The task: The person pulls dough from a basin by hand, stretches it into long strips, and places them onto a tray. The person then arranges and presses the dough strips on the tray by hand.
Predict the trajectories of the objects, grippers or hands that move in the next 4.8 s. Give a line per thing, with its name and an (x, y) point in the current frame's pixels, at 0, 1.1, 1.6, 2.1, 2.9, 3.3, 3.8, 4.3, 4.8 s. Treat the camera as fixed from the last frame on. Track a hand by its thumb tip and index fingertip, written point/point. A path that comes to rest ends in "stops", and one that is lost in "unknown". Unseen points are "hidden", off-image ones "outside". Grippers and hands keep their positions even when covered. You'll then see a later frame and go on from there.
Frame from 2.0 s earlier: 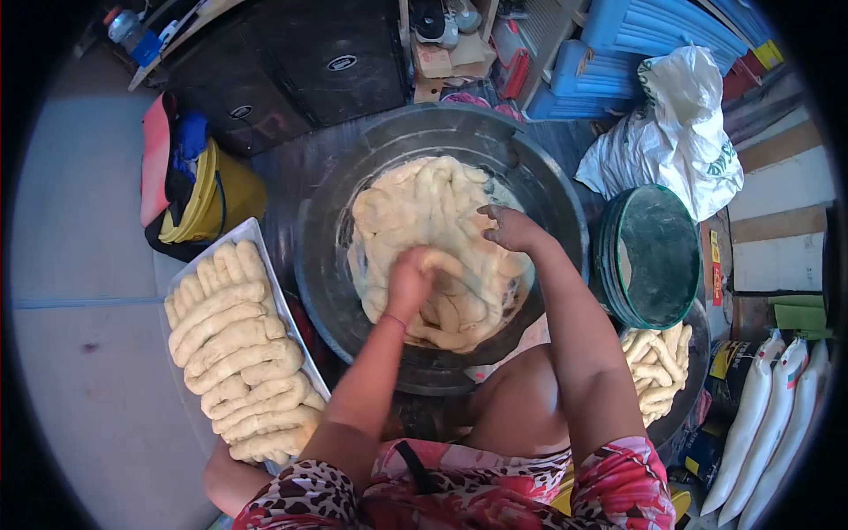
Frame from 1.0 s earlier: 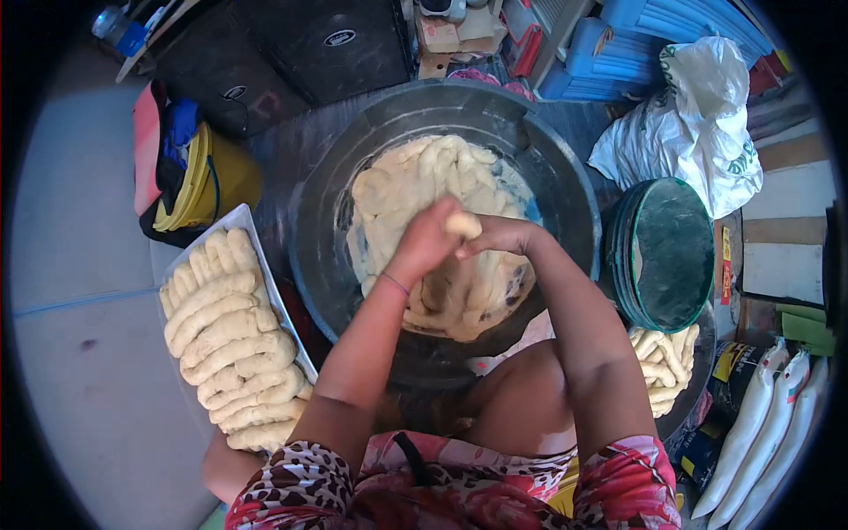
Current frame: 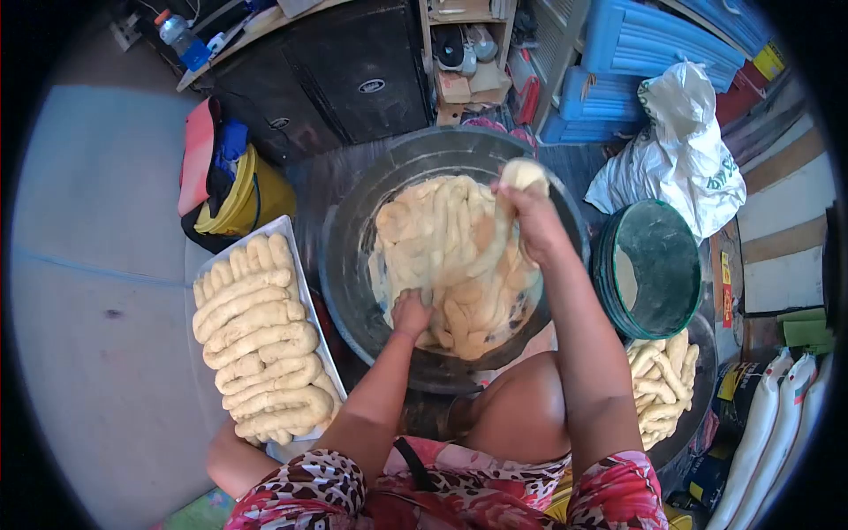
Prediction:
long dough strip: (501, 225) (385, 333) (214, 233) (278, 260) (304, 262) (312, 204) (230, 249) (243, 258) (253, 266)
left hand: (444, 307)/(432, 295) (398, 413)/(402, 389) (173, 309)/(163, 287) (208, 306)/(195, 290) (260, 267)/(258, 246) (266, 251)/(278, 249) (280, 236)/(301, 231) (240, 401)/(251, 379) (212, 196)/(255, 194)
right hand: (506, 176)/(500, 170) (375, 312)/(381, 277) (232, 235)/(237, 205) (318, 261)/(320, 238) (380, 320)/(378, 307) (338, 170)/(331, 156) (158, 262)/(149, 240) (230, 206)/(220, 213) (234, 230)/(229, 229)

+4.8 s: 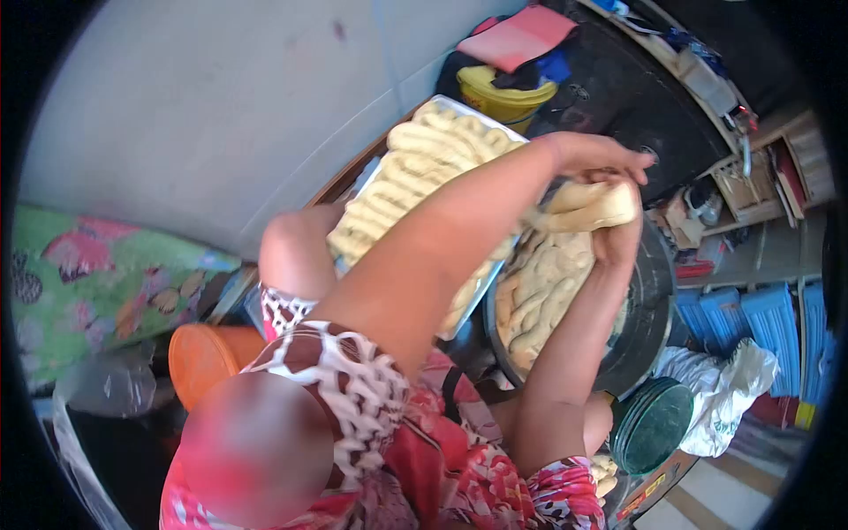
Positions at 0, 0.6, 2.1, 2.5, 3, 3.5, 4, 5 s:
long dough strip: (594, 205) (609, 143) (470, 141) (454, 135) (435, 114) (390, 123) (400, 178) (398, 150)
left hand: (648, 163)/(641, 184) (569, 65)/(568, 55) (406, 123)/(403, 108) (401, 124)/(402, 111) (400, 134)/(397, 122) (361, 82)/(361, 71) (410, 132)/(419, 120) (380, 187)/(383, 161)
right hand: (618, 181)/(611, 172) (630, 170)/(610, 151) (553, 164)/(563, 169) (471, 151)/(478, 111) (416, 100)/(414, 88) (410, 100)/(424, 83) (364, 219)/(361, 207) (351, 260)/(367, 226)

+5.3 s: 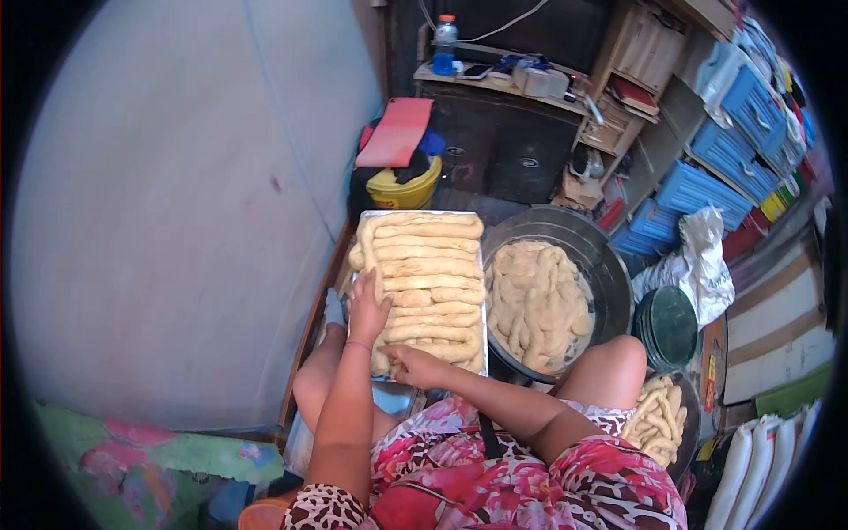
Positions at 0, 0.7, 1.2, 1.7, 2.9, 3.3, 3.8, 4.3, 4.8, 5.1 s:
left hand: (391, 299)/(379, 273) (516, 354)/(518, 331) (507, 388)/(515, 354) (508, 390)/(513, 356) (544, 339)/(546, 340) (559, 348)/(554, 335) (507, 382)/(505, 372) (486, 381)/(485, 366) (315, 452)/(259, 441) (312, 457)/(258, 445)
right hand: (393, 371)/(382, 346) (505, 370)/(515, 360) (543, 344)/(546, 351) (523, 343)/(526, 351) (539, 360)/(534, 349) (556, 330)/(558, 302) (518, 370)/(514, 363) (487, 357)/(482, 338) (353, 489)/(315, 433) (349, 490)/(312, 442)

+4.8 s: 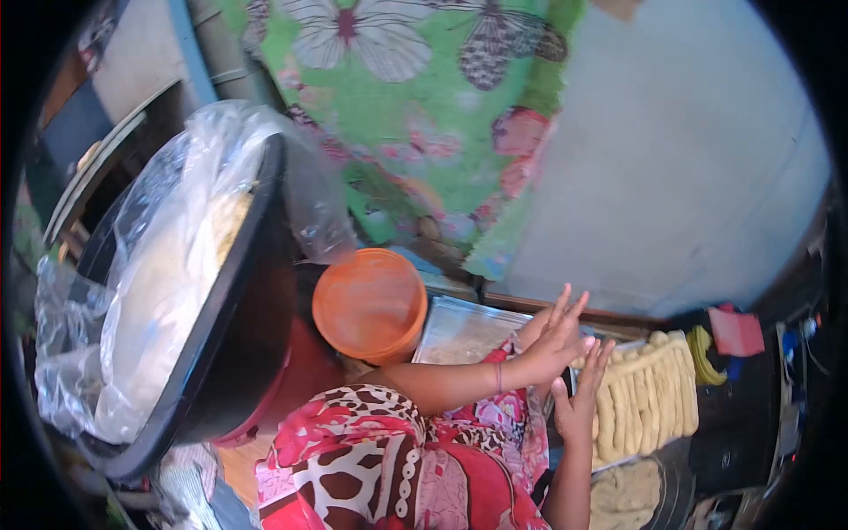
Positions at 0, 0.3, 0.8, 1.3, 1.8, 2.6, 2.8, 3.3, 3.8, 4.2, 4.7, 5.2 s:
long dough strip: hidden hidden hidden hidden hidden (598, 513) (611, 515) (619, 520) (607, 521) (617, 526) (600, 522) (610, 515)
left hand: (588, 341)/(582, 290) (575, 339)/(567, 288) (608, 434)/(632, 402) (589, 505)/(601, 496) (583, 507)/(589, 502) (566, 513)/(569, 511) (589, 515)/(591, 510) (604, 525)/(610, 522) (558, 522)/(562, 521) outside (591, 519)/(603, 514) outside/(605, 526)
right hand: (553, 377)/(597, 339) (541, 373)/(579, 337) (602, 455)/(636, 440) (590, 509)/(600, 505) (612, 512)/(618, 510) (634, 512)/(641, 509) (629, 515)/(635, 512) (635, 525)/(641, 522) outside/(642, 529) outside outside outside

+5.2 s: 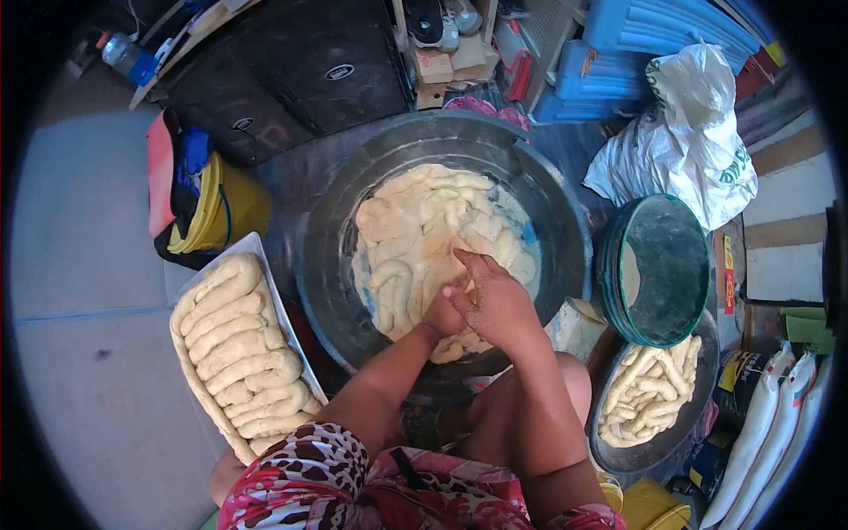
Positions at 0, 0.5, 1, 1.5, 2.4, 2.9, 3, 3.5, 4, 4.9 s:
long dough strip: (444, 276) (447, 312) (107, 371) outside outside (231, 508) (229, 513) (175, 501) (208, 470) (221, 355)
left hand: (472, 302)/(465, 269) (457, 288)/(455, 271) unknown
right hand: (453, 285)/(465, 247) (452, 287)/(489, 224) (377, 393)/(382, 380) outside/(128, 510) (208, 345)/(178, 322) (217, 379)/(186, 357) (211, 386)/(183, 357) (172, 474)/(166, 452) (181, 445)/(155, 410) (216, 292)/(214, 271)

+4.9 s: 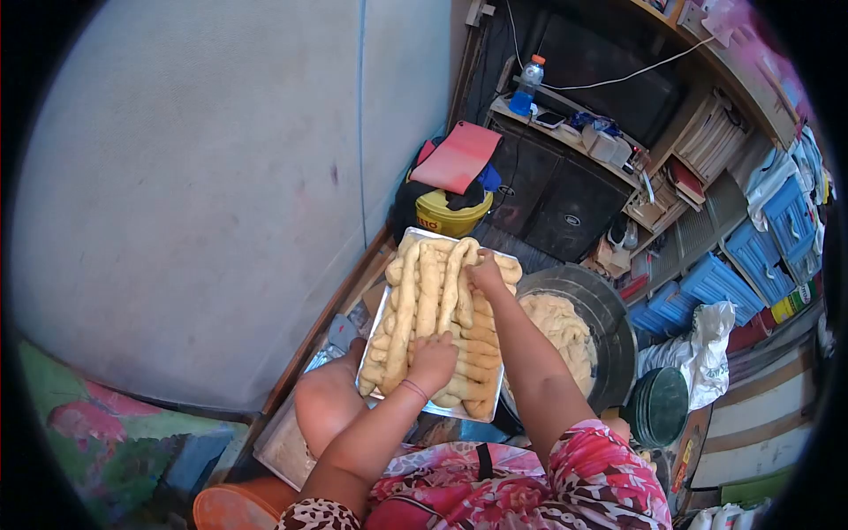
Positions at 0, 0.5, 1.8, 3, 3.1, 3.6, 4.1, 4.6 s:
long dough strip: (445, 294) (431, 290) (420, 306) stops
short thick dough strip: hidden hidden hidden (563, 379) (552, 379) (557, 319) (511, 362) (493, 368)
left hand: (451, 358)/(450, 357) (448, 353)/(445, 354) (527, 421)/(536, 401) (515, 428)/(514, 412) stops
right hand: (465, 260)/(475, 249) (438, 257)/(445, 246) (536, 391)/(541, 386) (561, 374)/(573, 383) (551, 372)/(559, 382) (563, 328)/(559, 316) (515, 371)/(524, 353) (496, 368)/(496, 349)

